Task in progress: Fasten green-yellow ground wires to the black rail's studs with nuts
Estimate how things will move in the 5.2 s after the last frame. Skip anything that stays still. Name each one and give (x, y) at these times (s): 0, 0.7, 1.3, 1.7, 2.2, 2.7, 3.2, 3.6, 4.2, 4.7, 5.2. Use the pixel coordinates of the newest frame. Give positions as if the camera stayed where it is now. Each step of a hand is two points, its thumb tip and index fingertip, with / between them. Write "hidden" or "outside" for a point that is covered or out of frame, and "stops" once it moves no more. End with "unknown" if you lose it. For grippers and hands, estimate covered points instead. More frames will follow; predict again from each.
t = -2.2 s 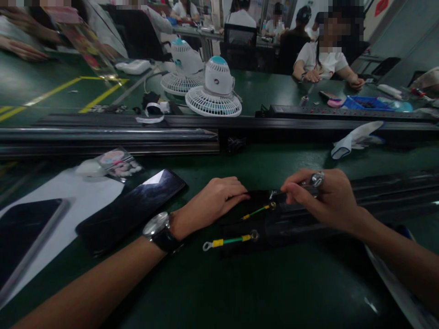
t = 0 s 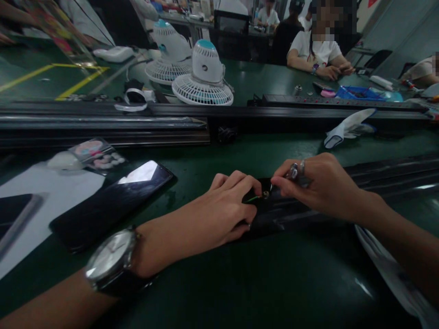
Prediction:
left hand: (246, 224)/(248, 229) (251, 225)/(249, 226) (251, 225)/(250, 226) (253, 227)/(250, 224) stops
right hand: (273, 181)/(276, 188) (267, 183)/(277, 194) (271, 179)/(278, 188) (267, 180)/(277, 189) (266, 182)/(277, 192) (272, 179)/(276, 189) (272, 181)/(281, 195) (278, 180)/(281, 189) (268, 176)/(279, 188) (268, 180)/(281, 195) (273, 178)/(282, 190)

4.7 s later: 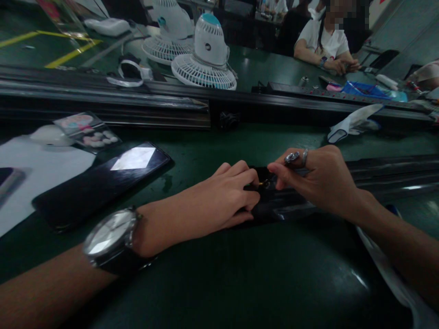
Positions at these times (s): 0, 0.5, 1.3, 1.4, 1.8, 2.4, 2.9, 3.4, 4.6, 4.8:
small silver wrench: (282, 168) (287, 166) (293, 168) (296, 161) (285, 164) (285, 175) (287, 163) (291, 153) (278, 163) (283, 169)
right hand: (270, 167)/(283, 184) (276, 165)/(284, 179) (283, 171)/(283, 178) (281, 164)/(286, 173) (272, 162)/(276, 171) (280, 174)/(277, 183) (276, 160)/(282, 172) (278, 157)/(287, 172) (270, 169)/(279, 178) (277, 174)/(274, 177)

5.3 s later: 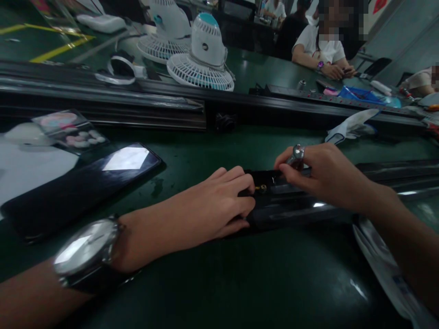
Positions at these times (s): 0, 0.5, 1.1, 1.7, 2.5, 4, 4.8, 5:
small silver wrench: (289, 164) (290, 160) (283, 165) (280, 165) (287, 165) (288, 166) (283, 168) (283, 171)
left hand: (247, 222)/(246, 219) (246, 217)/(243, 226) (248, 217)/(242, 212) (251, 215)/(245, 223) (245, 218)/(243, 223) (243, 219)/(243, 220) (236, 161)/(235, 167) (237, 161)/(240, 166)
right hand: (281, 167)/(277, 172) (277, 169)/(278, 173) (271, 170)/(277, 179) (269, 171)/(276, 177) (275, 170)/(275, 178) (278, 174)/(278, 178) (268, 172)/(272, 176) (272, 177)/(271, 181)

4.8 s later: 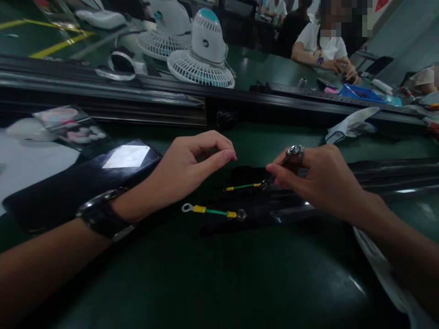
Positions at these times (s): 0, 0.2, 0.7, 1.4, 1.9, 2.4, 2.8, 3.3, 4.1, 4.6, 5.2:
small silver wrench: (283, 164) (283, 168) (286, 166) (293, 165) (284, 165) (286, 163) (282, 163) (287, 169) (336, 160) (338, 171) (313, 162)
left hand: (236, 156)/(235, 163) (237, 157)/(240, 163) (240, 160)/(245, 162) (240, 161)/(245, 163) (242, 160)/(246, 167) (242, 162)/(246, 166) (242, 162)/(247, 167) (242, 164)/(245, 168) (264, 174)/(274, 175) (266, 176)/(265, 180) (260, 182)/(268, 186)
right hand: (267, 168)/(272, 173) (272, 173)/(271, 178) (273, 170)/(274, 176) (280, 172)/(280, 176) (270, 169)/(279, 178) (275, 164)/(280, 175) (269, 166)/(279, 178) (277, 171)/(277, 180) (318, 160)/(311, 173) (313, 167)/(313, 184) (303, 158)/(301, 172)

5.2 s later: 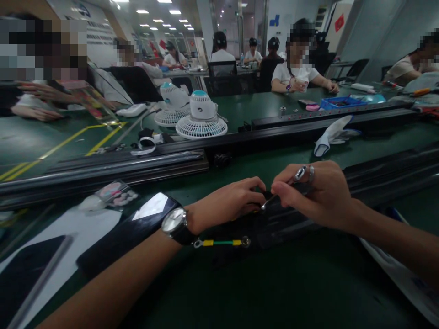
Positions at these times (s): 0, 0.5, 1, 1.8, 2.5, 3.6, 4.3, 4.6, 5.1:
small silver wrench: (284, 187) (286, 196) (284, 198) (284, 195) (283, 196) (284, 194) (282, 201) (286, 197) (270, 225)
right hand: (275, 187)/(278, 196) (273, 197)/(280, 208) (271, 200)/(276, 210) (273, 194)/(279, 205) (272, 197)/(284, 210) (273, 195)/(283, 207) (272, 203)/(276, 211) (274, 200)/(280, 207) (261, 227)/(267, 232)

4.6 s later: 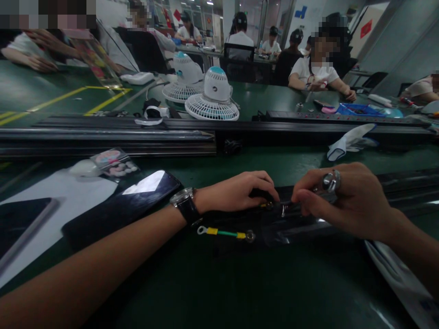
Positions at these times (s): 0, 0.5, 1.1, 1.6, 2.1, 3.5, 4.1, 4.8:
small silver wrench: (309, 194) (281, 222) (275, 242) (281, 251) (278, 242) (284, 248) (278, 248) (278, 248)
left hand: (268, 203)/(282, 205) (270, 207)/(281, 203) (274, 211)/(276, 208) stops
right hand: (295, 195)/(299, 204) (272, 222)/(275, 229) (260, 249)/(265, 244) (272, 261)/(263, 264) (264, 249)/(266, 246) (279, 255)/(265, 259) (269, 257)/(265, 256) (268, 260)/(265, 255)

